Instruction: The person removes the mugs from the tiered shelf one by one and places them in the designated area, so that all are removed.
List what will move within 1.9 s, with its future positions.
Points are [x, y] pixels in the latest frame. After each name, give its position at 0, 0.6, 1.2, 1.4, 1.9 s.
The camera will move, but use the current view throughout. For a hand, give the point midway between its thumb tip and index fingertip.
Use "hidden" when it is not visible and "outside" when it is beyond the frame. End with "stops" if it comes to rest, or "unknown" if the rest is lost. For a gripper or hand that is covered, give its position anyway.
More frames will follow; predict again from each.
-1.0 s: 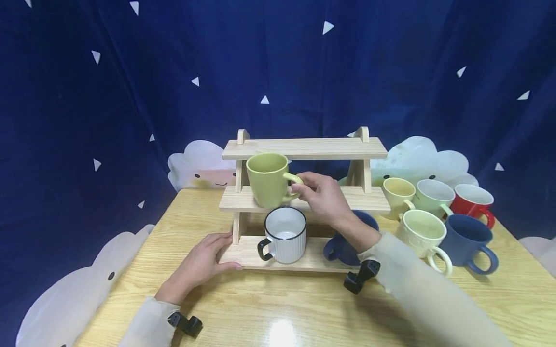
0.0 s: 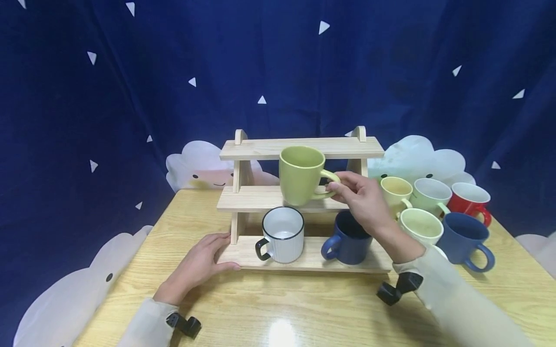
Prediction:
large olive green mug: [301, 175] [335, 175] [368, 175] [385, 173] [424, 173]
right hand: [330, 182] [364, 185] [399, 188] [417, 187] [457, 190]

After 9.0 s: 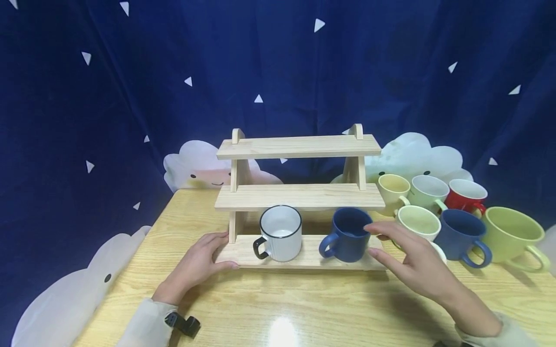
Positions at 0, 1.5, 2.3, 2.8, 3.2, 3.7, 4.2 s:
dark blue mug: [350, 235] [351, 231] [354, 233] [356, 237] [358, 242] [362, 244] [362, 245]
right hand: [369, 241] [327, 255] [335, 261] [349, 266] [363, 270] [377, 266] [379, 265]

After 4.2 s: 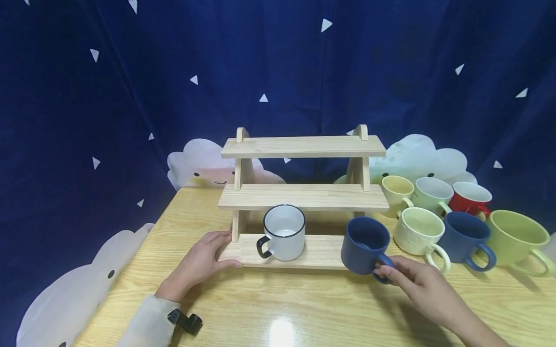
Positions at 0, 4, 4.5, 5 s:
dark blue mug: [366, 246] [548, 304] stops

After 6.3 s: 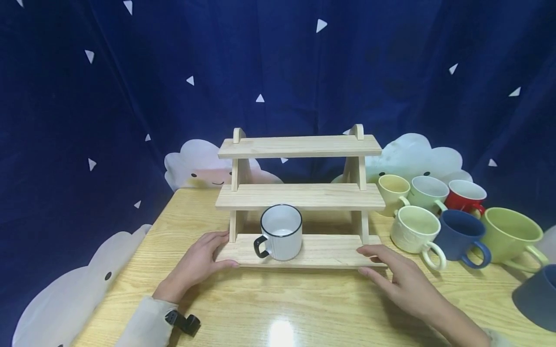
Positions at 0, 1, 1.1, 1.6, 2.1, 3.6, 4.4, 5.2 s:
white mug with black rim and handle: [281, 232] [281, 232] [281, 232] [281, 232] [282, 231] [294, 235] [303, 237] [336, 249]
right hand: [361, 260] [297, 255] [289, 256] [266, 261] [253, 264] [314, 251] [327, 247] [364, 259]

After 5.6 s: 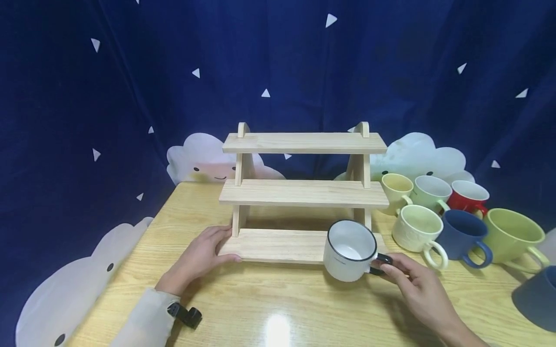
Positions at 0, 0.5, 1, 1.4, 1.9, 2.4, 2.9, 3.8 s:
white mug with black rim and handle: [350, 251] [362, 260] [376, 263] [385, 263] [407, 265] [430, 273] [444, 280] hidden
right hand: [381, 262] [396, 272] [410, 277] [421, 277] [443, 280] [469, 291] [485, 302] unknown

